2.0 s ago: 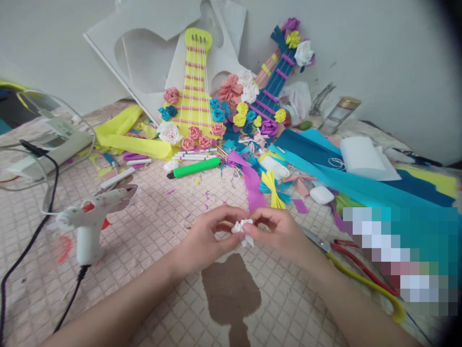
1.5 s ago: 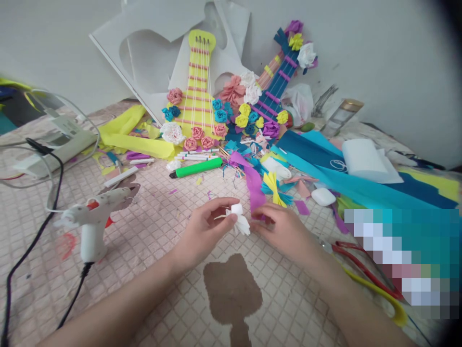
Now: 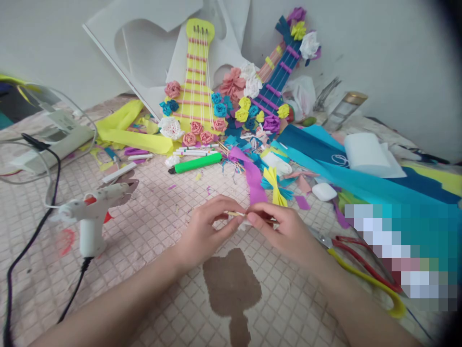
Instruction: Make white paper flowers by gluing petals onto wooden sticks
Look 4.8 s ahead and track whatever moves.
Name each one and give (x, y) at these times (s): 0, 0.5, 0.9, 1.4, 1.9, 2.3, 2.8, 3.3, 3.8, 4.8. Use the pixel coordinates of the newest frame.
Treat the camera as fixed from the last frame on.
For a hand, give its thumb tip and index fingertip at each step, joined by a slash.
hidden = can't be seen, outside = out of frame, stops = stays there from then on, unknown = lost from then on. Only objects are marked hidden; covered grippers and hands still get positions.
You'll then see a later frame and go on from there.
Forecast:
right hand: (248, 217)/(245, 221) (247, 218)/(250, 226) (247, 218)/(250, 225) (246, 220)/(249, 226) (245, 222)/(250, 228) (248, 219)/(254, 224) (248, 216)/(253, 220) (249, 217)/(251, 222) (250, 215)/(253, 220) (249, 216)/(248, 222)

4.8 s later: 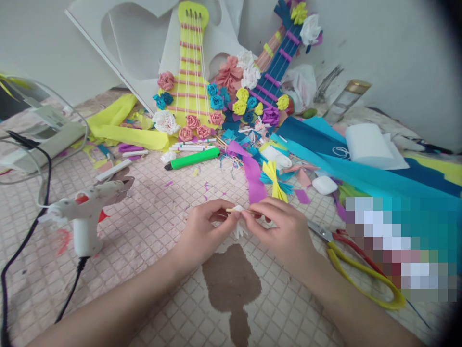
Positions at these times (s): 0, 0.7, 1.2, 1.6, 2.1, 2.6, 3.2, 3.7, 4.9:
left hand: (241, 213)/(242, 215) (240, 212)/(241, 216) (242, 216)/(240, 211) (241, 217)/(239, 210) (237, 213)/(239, 213) (231, 207)/(232, 216) (231, 204)/(234, 215) (237, 211)/(235, 205) (245, 215)/(244, 213)
right hand: (247, 212)/(247, 218) (246, 212)/(247, 215) (247, 210)/(248, 214) (247, 210)/(249, 213) (245, 213)/(246, 215) (241, 219)/(245, 220) (243, 217)/(246, 222) (244, 214)/(245, 216) (246, 212)/(246, 217)

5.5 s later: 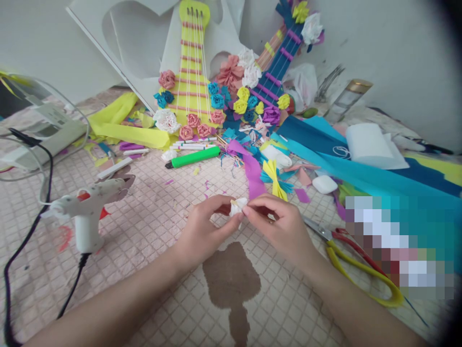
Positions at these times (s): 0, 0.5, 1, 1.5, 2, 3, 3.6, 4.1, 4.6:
white crepe paper flower: (238, 208) (254, 195) (267, 245) (242, 248) (283, 202) (242, 215) (240, 214) (240, 219) (241, 222)
thin wooden stick: (254, 211) (268, 192) (274, 225) (241, 233) (245, 225) (253, 211) (257, 213) (254, 210) hidden
left hand: (240, 215)/(240, 209) (242, 228)/(244, 208) (247, 244)/(242, 236) (251, 260)/(237, 253) (249, 248)/(241, 251) (250, 222)/(244, 214) (244, 220)/(241, 211) (241, 211)/(241, 214) (240, 207)/(239, 214)
right hand: (247, 211)/(247, 215) (262, 194)/(262, 199) (271, 230)/(268, 230) (245, 235)/(242, 238) (282, 189)/(287, 211) (249, 211)/(247, 217) (247, 214)/(249, 216) (247, 212)/(245, 216) (249, 211)/(247, 219)

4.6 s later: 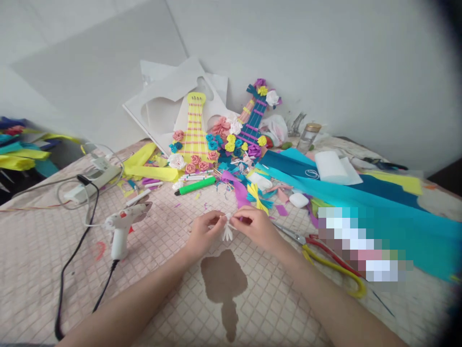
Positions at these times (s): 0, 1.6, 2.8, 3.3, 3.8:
white crepe paper flower: (228, 228) (223, 236) stops
white hot glue gun: (122, 224) hidden (195, 277) (195, 275) (195, 273)
right hand: (233, 220)/(232, 227) (227, 226)/(228, 234) (223, 232)/(224, 238) stops

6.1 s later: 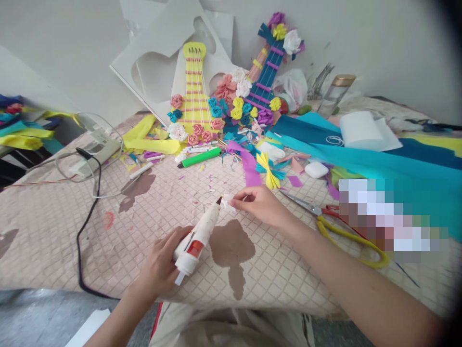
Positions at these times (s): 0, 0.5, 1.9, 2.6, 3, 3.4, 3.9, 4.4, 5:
white crepe paper flower: (228, 202) (228, 205) (228, 202) (227, 202) (226, 203) (226, 202) (224, 200) (222, 198) (221, 196)
white hot glue gun: (197, 240) (135, 188) (139, 189) stops
left hand: (188, 254)/(193, 234) (145, 203)/(141, 210) (235, 204)/(231, 202) (232, 204)/(232, 203) (231, 204)/(231, 202) (230, 203)/(229, 198) (228, 201)/(227, 197) (225, 199)/(222, 193) (223, 196)/(221, 192)
right hand: (230, 203)/(233, 206) (231, 200)/(232, 205) (232, 196)/(233, 206) (232, 199)/(231, 201) (231, 202)/(232, 204) (231, 201)/(230, 203) (232, 201)/(230, 201) (234, 198)/(233, 197) (236, 197)/(234, 196)

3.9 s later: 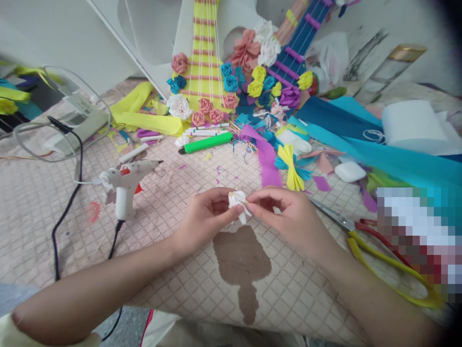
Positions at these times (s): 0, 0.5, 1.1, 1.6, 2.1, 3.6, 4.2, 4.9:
white crepe paper flower: (239, 204) (237, 201) (235, 199) (234, 199) (233, 198) (229, 198) (229, 198) (229, 194)
left hand: (245, 208)/(242, 200) (241, 204)/(236, 194) (240, 201)/(235, 193) (239, 200)/(236, 192) (237, 199)/(234, 192) (235, 202)/(235, 181) (234, 201)/(235, 179) (232, 196)/(234, 180)
right hand: (249, 206)/(246, 206) (252, 203)/(250, 202) (255, 202)/(253, 202) (256, 203)/(254, 203) (256, 203)/(251, 204) (257, 201)/(250, 204) stops

